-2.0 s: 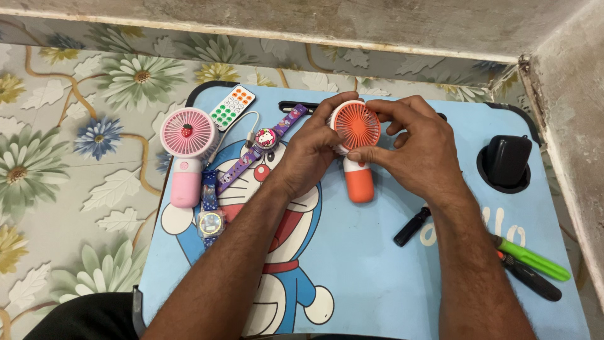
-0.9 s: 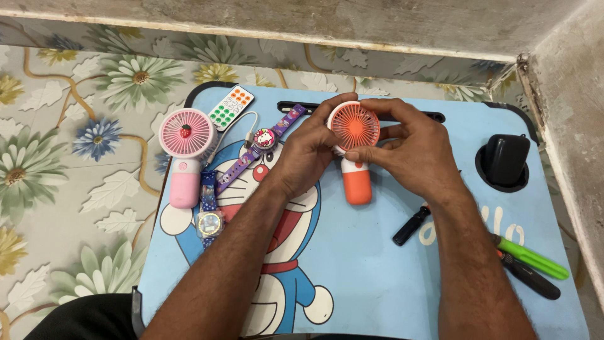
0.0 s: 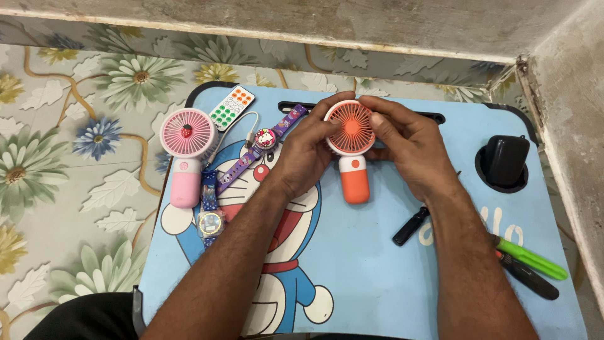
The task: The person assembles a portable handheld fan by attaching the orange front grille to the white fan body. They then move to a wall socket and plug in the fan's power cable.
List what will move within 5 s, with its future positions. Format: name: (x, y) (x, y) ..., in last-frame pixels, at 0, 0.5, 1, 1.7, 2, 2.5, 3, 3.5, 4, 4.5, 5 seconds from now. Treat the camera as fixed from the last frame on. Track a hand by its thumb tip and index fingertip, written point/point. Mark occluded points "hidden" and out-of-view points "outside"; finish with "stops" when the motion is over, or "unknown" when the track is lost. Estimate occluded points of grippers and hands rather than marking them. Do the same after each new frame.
left hand: (335, 121)/(352, 96) (336, 118)/(354, 96) (342, 113)/(358, 101) (347, 116)/(362, 101) (346, 115)/(359, 99) (342, 109)/(358, 98) (342, 112)/(359, 102) (343, 112)/(360, 102) (356, 126)/(358, 103) (365, 154)/(360, 104) (364, 149)/(359, 107)
right hand: (374, 116)/(362, 103) (377, 113)/(364, 107) (376, 113)/(364, 110) (376, 110)/(367, 113) (376, 111)/(367, 113) (372, 131)/(364, 109) (370, 133)/(365, 112) (369, 134)/(364, 112) (367, 138)/(358, 113) (367, 139)/(359, 114) (367, 140)/(362, 116)

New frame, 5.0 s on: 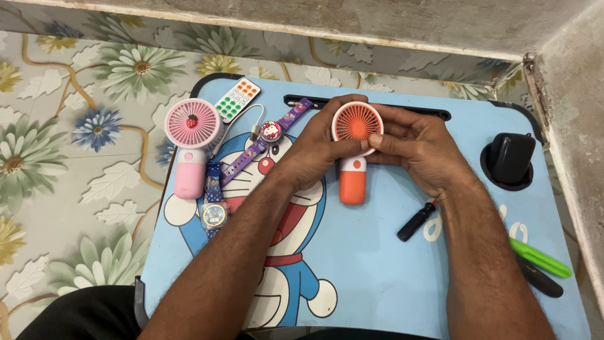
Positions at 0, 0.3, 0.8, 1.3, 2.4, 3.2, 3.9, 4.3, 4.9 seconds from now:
orange and white handheld fan: (355, 146) (354, 146) (358, 146) (357, 146) (354, 142) (369, 131) (371, 123) (382, 118) (370, 112)
left hand: (368, 146)/(365, 102) (366, 145)/(365, 103) (359, 122)/(368, 101) (351, 111)/(367, 104) (337, 101)/(353, 99) (356, 113)/(359, 82) (352, 105)/(345, 84) (354, 113)/(350, 83) (345, 103)/(345, 78)
right hand: (372, 137)/(368, 112) (371, 136)/(367, 110) (377, 120)/(367, 112) (376, 118)/(365, 112) (349, 143)/(359, 99) (373, 130)/(371, 96) (392, 128)/(364, 118) (413, 117)/(376, 128) (376, 136)/(379, 96)

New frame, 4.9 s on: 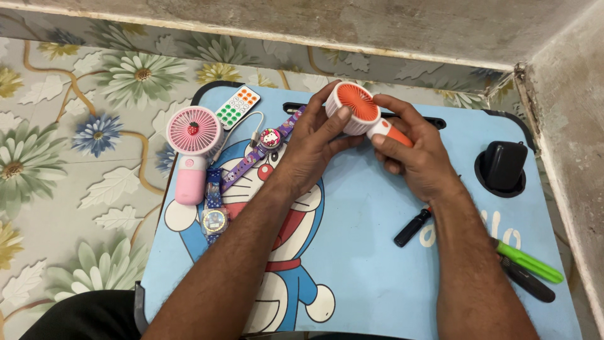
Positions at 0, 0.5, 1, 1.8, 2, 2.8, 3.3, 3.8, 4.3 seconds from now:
left hand: (344, 109)/(342, 85) (343, 127)/(341, 84) stops
right hand: (374, 140)/(376, 102) (380, 136)/(369, 114) (375, 137)/(367, 113) stops

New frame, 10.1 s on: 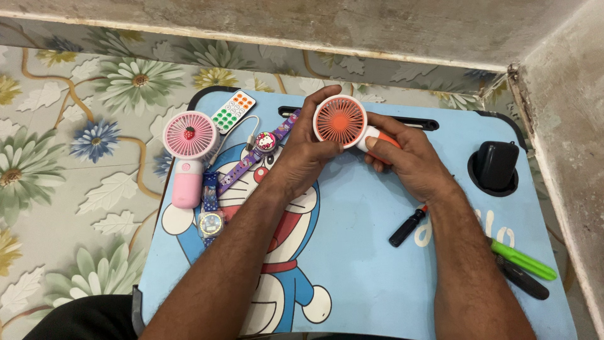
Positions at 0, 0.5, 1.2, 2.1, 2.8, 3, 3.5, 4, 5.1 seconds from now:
left hand: (336, 155)/(337, 90) (343, 140)/(331, 89) (339, 134)/(329, 91) (336, 134)/(326, 93) (338, 132)/(328, 89) (338, 132)/(327, 88) (337, 131)/(327, 87) (330, 134)/(327, 87) (333, 126)/(328, 95)
right hand: (367, 142)/(359, 119) (367, 138)/(364, 125) (362, 139)/(364, 126) (362, 139)/(361, 123) (362, 140)/(362, 120) (362, 140)/(361, 121) (361, 139)/(361, 120) (363, 137)/(360, 122) (346, 152)/(355, 125)

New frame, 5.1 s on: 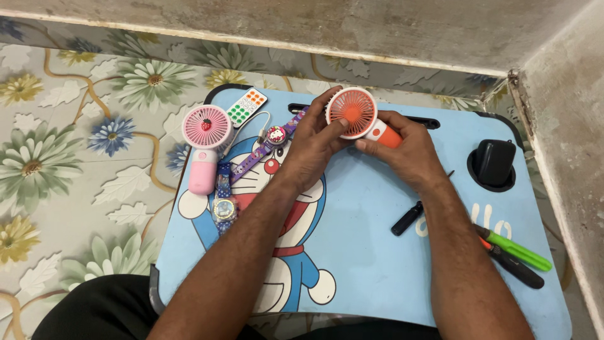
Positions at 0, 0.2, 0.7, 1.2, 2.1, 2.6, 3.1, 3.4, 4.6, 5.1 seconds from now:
left hand: (344, 120)/(340, 89) (343, 115)/(337, 90) (338, 107)/(337, 91) (338, 107)/(334, 93) (343, 108)/(331, 99) (339, 99)/(334, 96) (327, 100)/(336, 95) (341, 100)/(338, 96) stops

